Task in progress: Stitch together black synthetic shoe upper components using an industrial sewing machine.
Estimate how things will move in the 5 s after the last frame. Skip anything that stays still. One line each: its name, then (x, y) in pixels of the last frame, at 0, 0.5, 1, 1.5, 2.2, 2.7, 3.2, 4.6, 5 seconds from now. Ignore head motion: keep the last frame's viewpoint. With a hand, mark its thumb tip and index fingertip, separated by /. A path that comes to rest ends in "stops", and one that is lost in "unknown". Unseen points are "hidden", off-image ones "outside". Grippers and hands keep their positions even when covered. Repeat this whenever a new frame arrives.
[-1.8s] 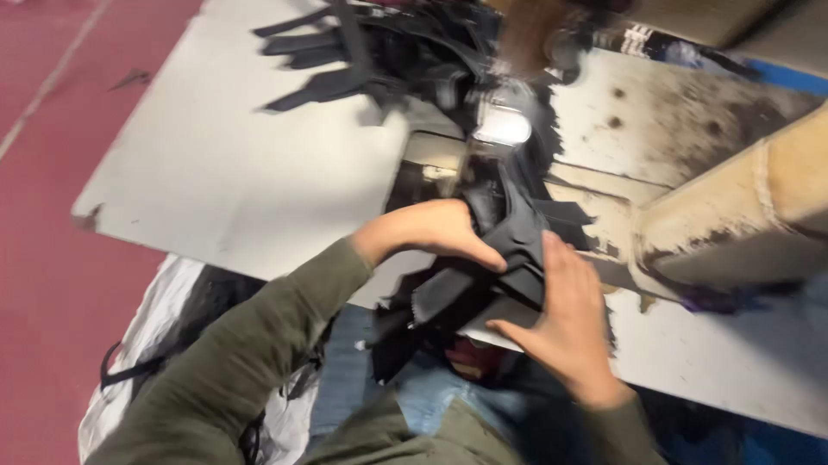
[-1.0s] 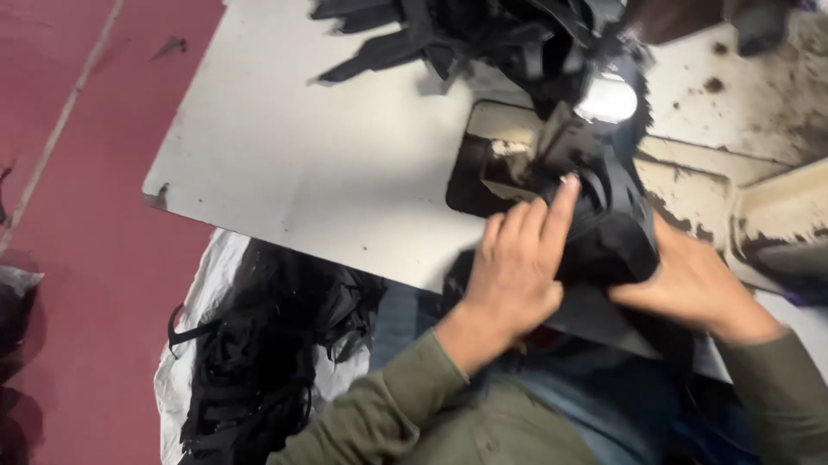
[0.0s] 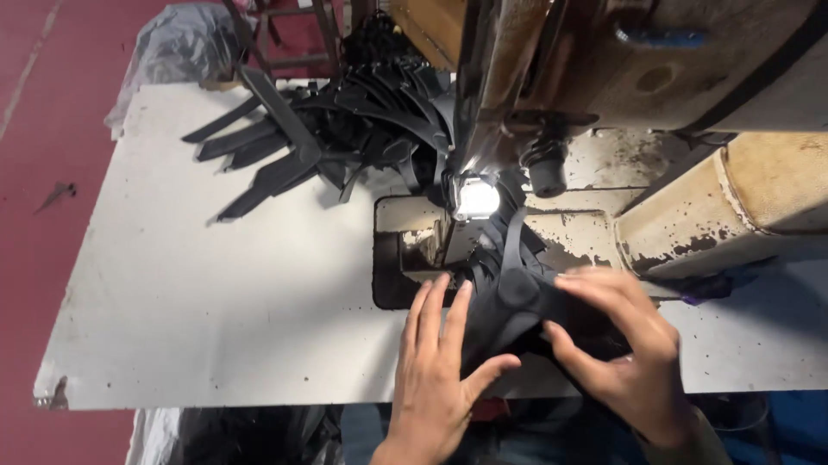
stack of black shoe upper pieces: (530, 316) (534, 265) stops
black Y-shaped shoe upper piece: (517, 289) (463, 305) (455, 266) (435, 224) (442, 186) (443, 186) (431, 184) (441, 166) (444, 123)
left hand: (517, 360)/(465, 286) (456, 249)/(448, 200) (446, 235)/(438, 202) (424, 234)/(431, 214) (420, 186)/(432, 164) (415, 198)/(430, 175) (419, 181)/(431, 141) (448, 223)/(436, 186) (498, 280)/(467, 206)
right hand: (551, 333)/(562, 285) (472, 370)/(485, 304) (469, 328)/(473, 260) (459, 294)/(466, 232) (446, 245)/(463, 187) (467, 233)/(462, 177) (434, 264)/(451, 206) (505, 256)/(465, 197) (516, 265)/(498, 205)

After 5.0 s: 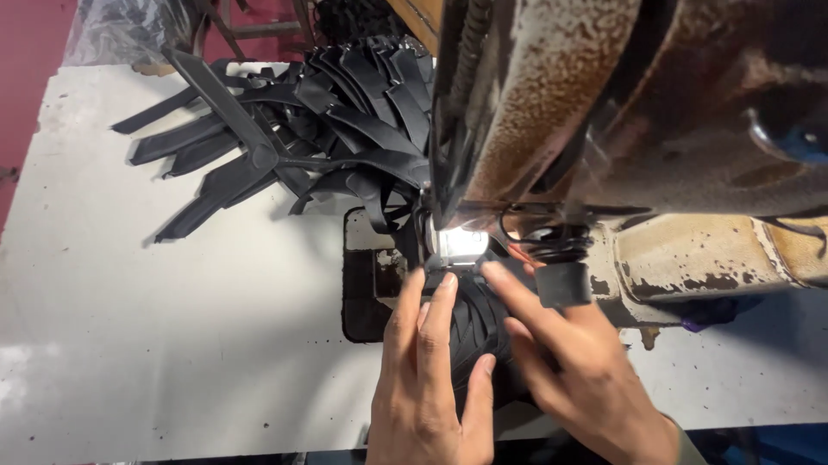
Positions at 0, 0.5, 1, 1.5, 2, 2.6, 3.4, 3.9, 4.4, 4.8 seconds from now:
black Y-shaped shoe upper piece: (420, 181) (374, 150) (374, 150) (374, 150) (374, 150) (374, 150) hidden hidden hidden hidden
black Y-shaped shoe upper piece: hidden (488, 367) (434, 365) (415, 282) (421, 251) (413, 254) (420, 241) (395, 223) (393, 174) (384, 182)
black Y-shaped shoe upper piece: hidden hidden hidden hidden hidden hidden hidden (517, 325) (517, 325) (527, 339)
left hand: (492, 367)/(452, 285) (487, 365)/(491, 343) (420, 275)/(417, 219) (403, 286)/(409, 252) (395, 253)/(415, 230) (398, 270)/(400, 259) (400, 267)/(407, 250) (415, 277)/(405, 241) (468, 341)/(425, 264) (466, 355)/(435, 283)
right hand: (512, 337)/(490, 271) (522, 432)/(523, 368) (451, 413)/(463, 348) (449, 359)/(459, 286) (433, 324)/(447, 259) (435, 334)/(436, 274) (482, 282)/(471, 239) (663, 417)/(638, 427) (796, 416)/(757, 360) (539, 381)/(541, 326)

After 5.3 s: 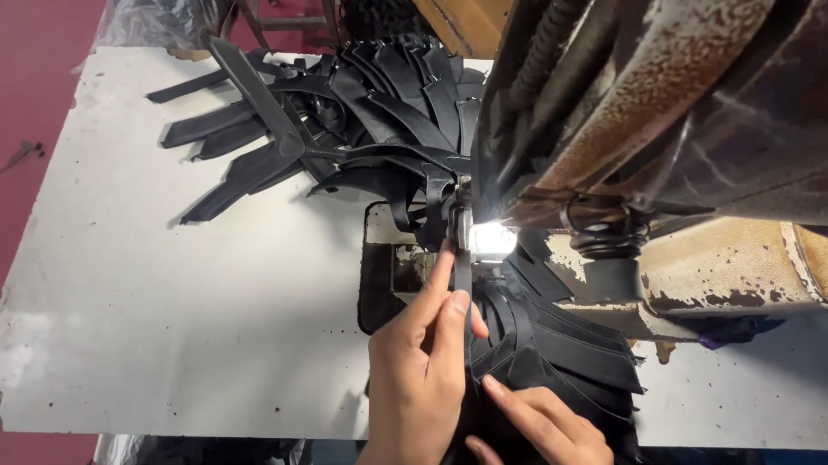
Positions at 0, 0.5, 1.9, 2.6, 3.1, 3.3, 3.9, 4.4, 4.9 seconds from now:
black Y-shaped shoe upper piece: (472, 381) (475, 368) (473, 283) (492, 250) (479, 247) (473, 243) (470, 255) (472, 239) (448, 205)
left hand: (463, 307)/(459, 246) (467, 286)/(467, 220) (450, 292)/(450, 257) (441, 256)/(469, 215) (449, 260)/(457, 244) (452, 266)/(454, 248) (438, 255)/(455, 239) (483, 285)/(472, 248) (470, 280)/(460, 254)
right hand: (471, 438)/(490, 379) (468, 431)/(482, 369) (482, 363)/(501, 289) (477, 320)/(505, 254) (510, 277)/(518, 239) (499, 305)/(507, 255) (494, 310)/(493, 244) (578, 256)/(550, 223) (539, 424)/(548, 356)

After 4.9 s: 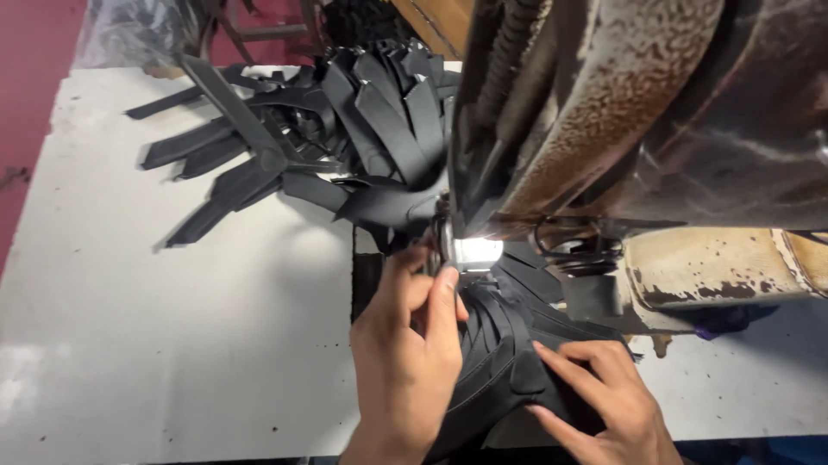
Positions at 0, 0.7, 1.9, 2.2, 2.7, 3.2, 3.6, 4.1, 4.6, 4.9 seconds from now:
black Y-shaped shoe upper piece: (420, 207) (402, 170) (402, 170) (402, 170) (402, 170) (402, 170) (402, 170) hidden hidden hidden
black Y-shaped shoe upper piece: (527, 372) (466, 391) (442, 277) (453, 262) (459, 256) (434, 266) (444, 265) (462, 243) (429, 227) (433, 206)
black Y-shaped shoe upper piece: hidden hidden hidden hidden hidden hidden hidden hidden (525, 368) (547, 370)
left hand: (450, 281)/(438, 255) (460, 348)/(454, 274) (421, 274)/(431, 240) (429, 254)/(446, 226) (423, 249)/(440, 228) (421, 276)/(424, 262) (416, 260)/(432, 240) (438, 254)/(451, 240) (449, 281)/(437, 242) (461, 267)/(450, 229)
right hand: (533, 420)/(538, 351) (464, 448)/(483, 379) (450, 342)/(471, 273) (452, 324)/(476, 261) (472, 292)/(477, 231) (453, 336)/(460, 270) (469, 334)/(468, 269) (502, 277)/(496, 228) (512, 384)/(546, 312) (542, 410)/(567, 331)

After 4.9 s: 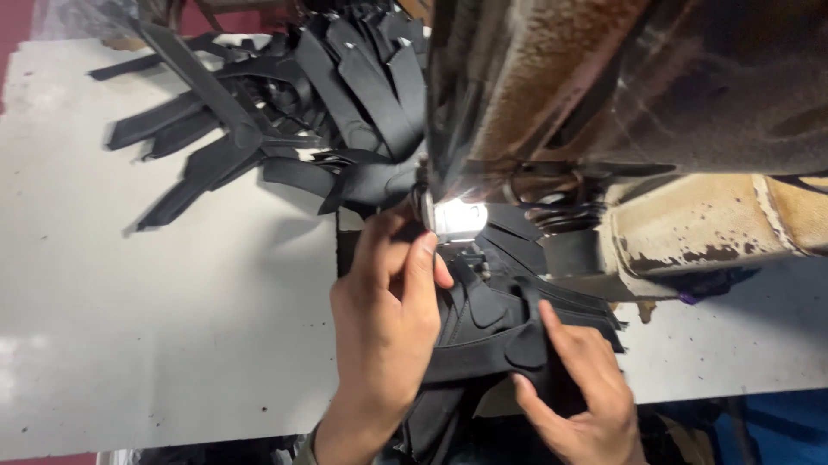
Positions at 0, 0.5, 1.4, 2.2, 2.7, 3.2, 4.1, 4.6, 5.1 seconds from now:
black Y-shaped shoe upper piece: (395, 183) (355, 120) (355, 120) (355, 120) (355, 120) (355, 120) hidden hidden hidden
black Y-shaped shoe upper piece: (524, 346) (491, 366) (415, 325) (407, 259) (427, 229) (425, 227) (416, 252) (408, 229) (385, 219)
left hand: (430, 247)/(416, 208) (460, 341)/(457, 316) (406, 255)/(398, 203) (387, 257)/(399, 227) (391, 226)/(415, 185) (395, 238)/(402, 221) (383, 236)/(401, 217) (389, 250)/(400, 233) (417, 265)/(405, 224)
right hand: (521, 386)/(543, 306) (494, 431)/(530, 369) (440, 381)/(449, 308) (430, 328)/(444, 257) (432, 294)/(449, 232) (462, 255)/(456, 207) (426, 311)/(437, 240) (465, 245)/(442, 211) (491, 334)/(487, 297)

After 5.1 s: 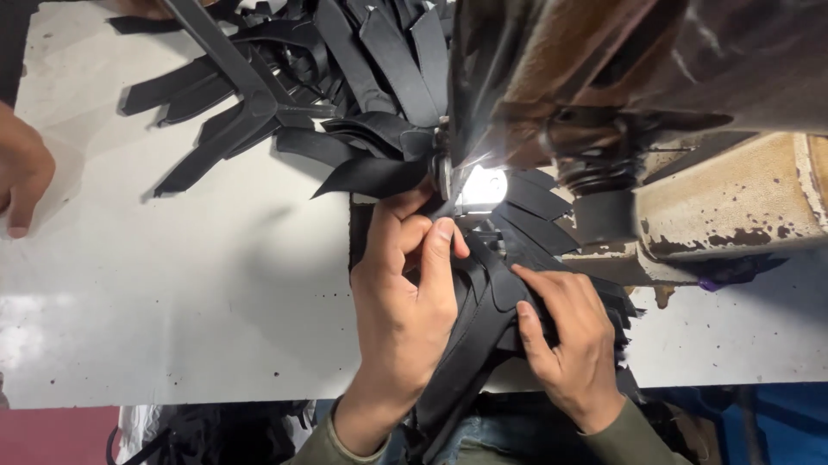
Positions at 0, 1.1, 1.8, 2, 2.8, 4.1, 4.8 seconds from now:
black Y-shaped shoe upper piece: (414, 174) (389, 72) (389, 72) (389, 72) (389, 72) hidden hidden
black Y-shaped shoe upper piece: (505, 291) (452, 328) (449, 249) (445, 223) (461, 193) (455, 191) (429, 179)
left hand: (445, 228)/(434, 184) (441, 257)/(431, 188) (442, 260)/(439, 213) (428, 231)/(426, 195) (419, 177)/(437, 155) (416, 180)/(430, 167) (447, 220)/(437, 187)
right hand: (516, 308)/(513, 270) (461, 383)/(479, 318) (483, 325)/(494, 248) (473, 301)/(488, 227) (470, 238)/(482, 169) (477, 237)/(480, 166) (493, 271)/(468, 213)

